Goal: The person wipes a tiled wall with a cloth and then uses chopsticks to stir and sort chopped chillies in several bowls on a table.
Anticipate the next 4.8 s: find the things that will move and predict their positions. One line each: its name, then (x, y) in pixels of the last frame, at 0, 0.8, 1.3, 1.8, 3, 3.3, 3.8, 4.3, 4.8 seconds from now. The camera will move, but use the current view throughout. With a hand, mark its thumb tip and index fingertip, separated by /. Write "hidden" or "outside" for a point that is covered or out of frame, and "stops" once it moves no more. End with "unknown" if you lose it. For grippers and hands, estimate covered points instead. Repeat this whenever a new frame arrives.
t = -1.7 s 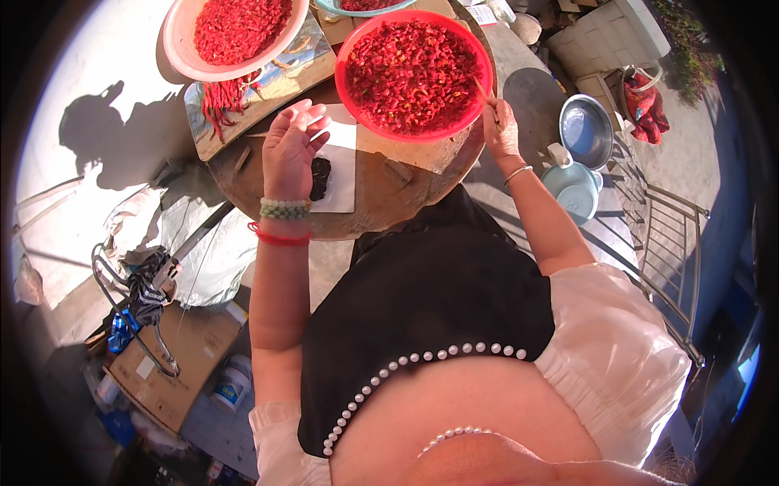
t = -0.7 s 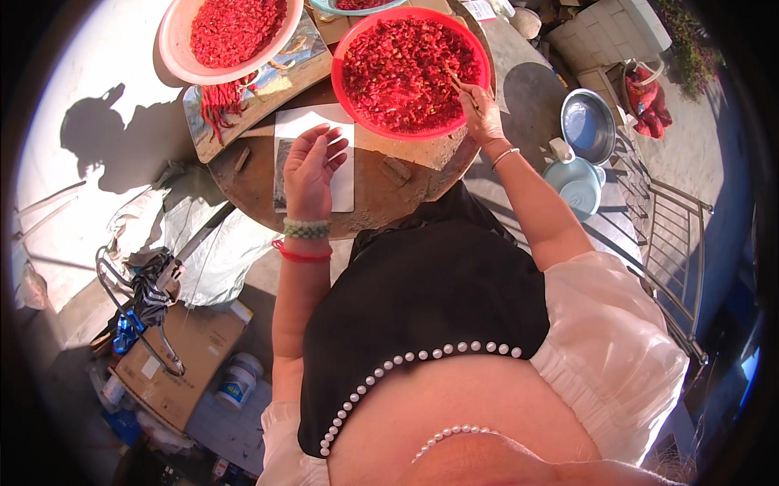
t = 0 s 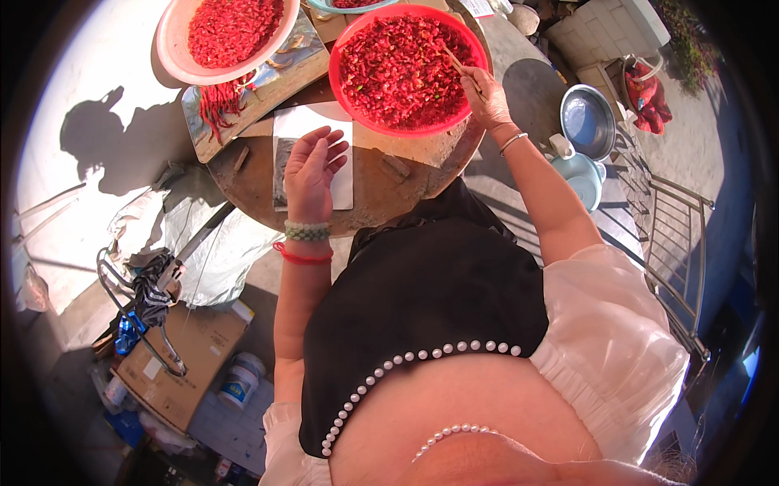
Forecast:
pair of wooden chopsticks: (459, 66) (449, 97) (426, 89) (419, 64) (242, 15) (214, 4) outside (259, 1) (264, 22)
left hand: (319, 142)/(326, 129) (329, 137)/(333, 127) (330, 136)/(337, 126) (316, 158)/(323, 146) (261, 205)/(264, 196) (263, 198)/(265, 189) (271, 193)/(275, 184) stops
right hand: (463, 79)/(463, 70) (454, 114)/(452, 104) (430, 100)/(431, 95) (441, 53)/(425, 57) (233, 13)/(246, 17) outside/(210, 2) outside (246, 5)/(259, 5) (252, 14)/(267, 19)

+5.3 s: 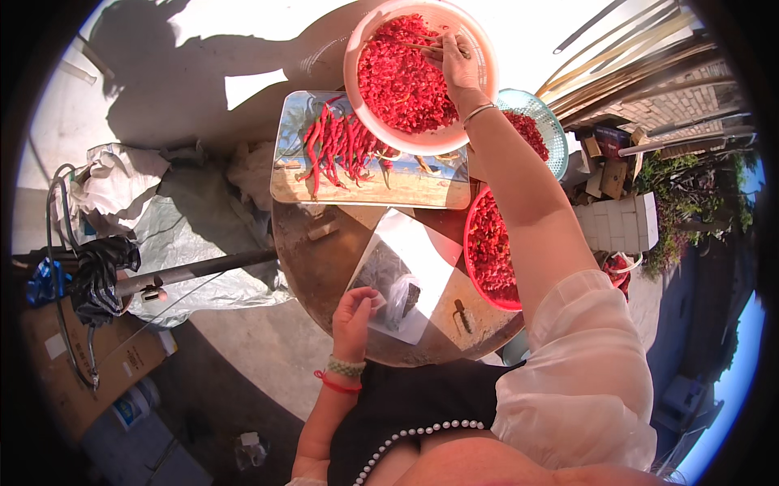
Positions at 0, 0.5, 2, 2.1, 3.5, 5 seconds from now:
pair of wooden chopsticks: (436, 49) (450, 51) (438, 91) (441, 96) (351, 56) (456, 73)
right hand: (449, 32)/(437, 38) (454, 55)/(447, 54) (451, 69)/(445, 78) (453, 78)/(448, 88) (344, 54)/(353, 55) (464, 59)/(460, 62)

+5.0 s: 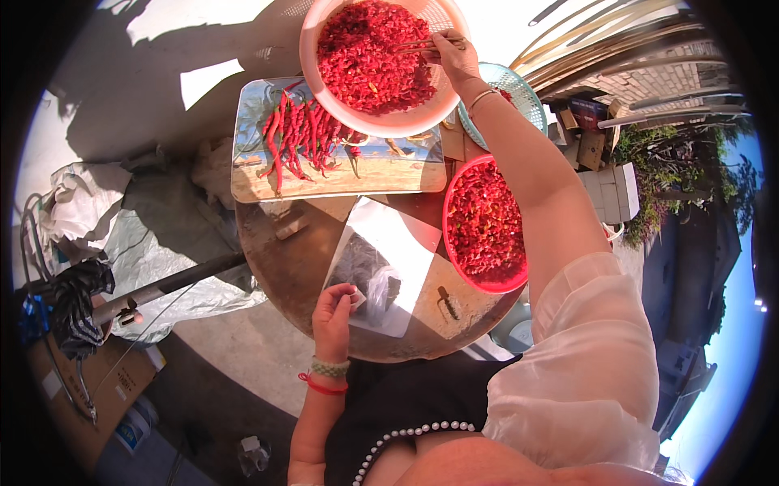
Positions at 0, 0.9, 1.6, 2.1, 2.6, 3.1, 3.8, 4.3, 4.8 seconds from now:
pair of wooden chopsticks: (426, 46) (434, 82) (394, 73) (418, 69) (428, 55) (405, 65) (497, 150) (544, 253) (545, 260)
right hand: (435, 32)/(431, 35) (434, 62)/(433, 71) (397, 66)/(391, 67) (415, 54)/(412, 61) (415, 44)/(415, 50) (403, 43)/(399, 52) (533, 161)/(514, 149) (565, 266)/(557, 257) (553, 259)/(544, 252)

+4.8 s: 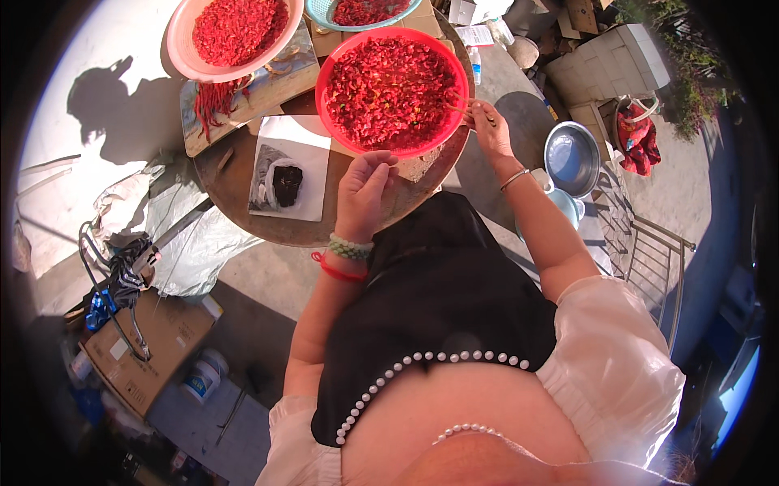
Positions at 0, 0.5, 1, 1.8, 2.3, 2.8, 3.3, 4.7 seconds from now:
pair of wooden chopsticks: (465, 109) (402, 122) (426, 114) (431, 17) (460, 6) (551, 58) (601, 96) (658, 66)
light blue plastic colander of chopped chillies: (364, 5) (364, 5) (364, 5) (364, 5) outside (504, 23) (599, 66) (660, 56)
left hand: (382, 165)/(389, 154) (358, 195)/(365, 184) (401, 161)/(403, 150) (357, 43)/(358, 48) (361, 24)/(361, 27) (479, 65)/(476, 60) (562, 88)/(561, 86) (636, 51)/(633, 50)
right hand: (471, 104)/(463, 102) (405, 121)/(399, 116) (430, 107)/(421, 107) (470, 14)/(453, 16) (504, 17)/(486, 13) (555, 63)/(552, 58) (609, 110)/(603, 98) (656, 69)/(656, 67)

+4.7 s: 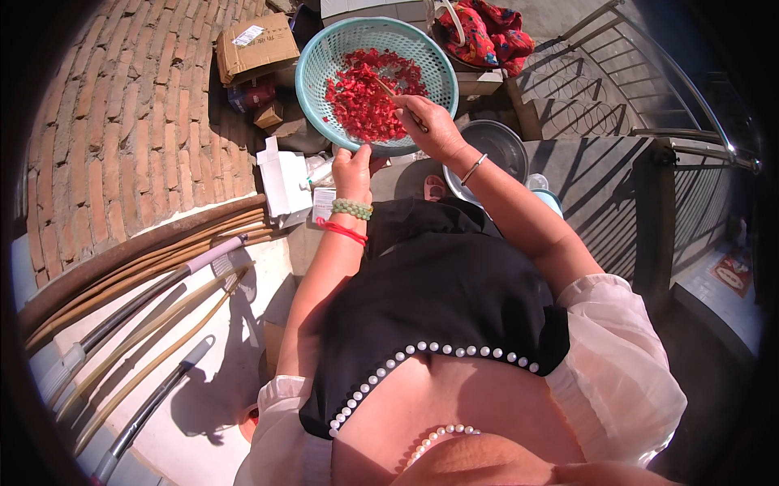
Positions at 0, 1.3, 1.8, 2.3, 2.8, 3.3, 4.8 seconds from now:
pair of wooden chopsticks: (397, 100) (353, 39) (361, 66) (362, 72) (361, 76) (360, 79) (310, 31)
light blue plastic colander of chopped chillies: (376, 86) (306, 48) (289, 32) (288, 33) (289, 36) stops
left hand: (368, 141)/(367, 136) (303, 75)/(302, 75) (287, 51)/(285, 50) (287, 51)/(286, 52) (284, 55)/(283, 55) (279, 54)/(279, 55) (282, 63)/(283, 62)
right hand: (402, 114)/(399, 102) (388, 37)/(375, 37) (400, 67)/(389, 66) (400, 74)/(389, 75) (397, 77)/(386, 77) (395, 78)/(385, 78) (309, 31)/(311, 32)

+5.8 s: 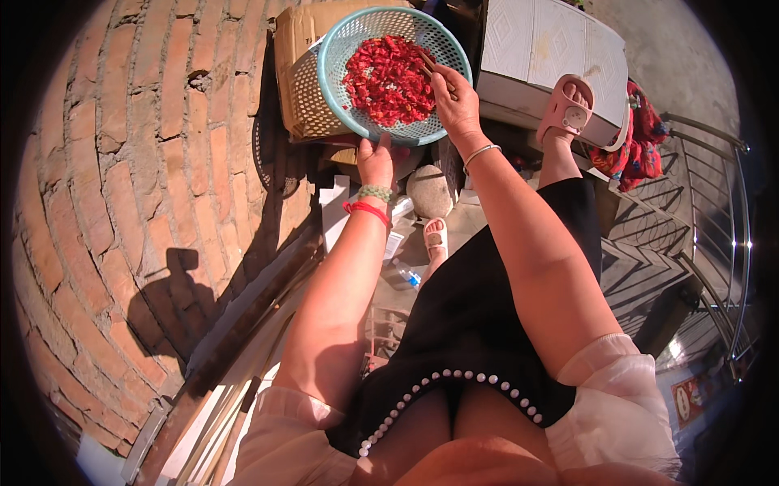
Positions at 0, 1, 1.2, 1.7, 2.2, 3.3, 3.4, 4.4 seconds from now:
pair of wooden chopsticks: (436, 72) (438, 85) (441, 86) (409, 92) (393, 86) (404, 79) (414, 76) (391, 96)
left hand: (385, 132)/(385, 127) (392, 125)/(390, 116) (396, 124)/(395, 117) (394, 125)/(394, 124) (398, 123)/(396, 124) (396, 127)/(395, 127) stops
right hand: (431, 75)/(430, 69) (435, 88)/(438, 81) (435, 87)/(440, 81) (416, 94)/(413, 87) (392, 99)/(395, 88) (417, 76)/(406, 71) (424, 74)/(414, 69) (395, 102)/(391, 94)

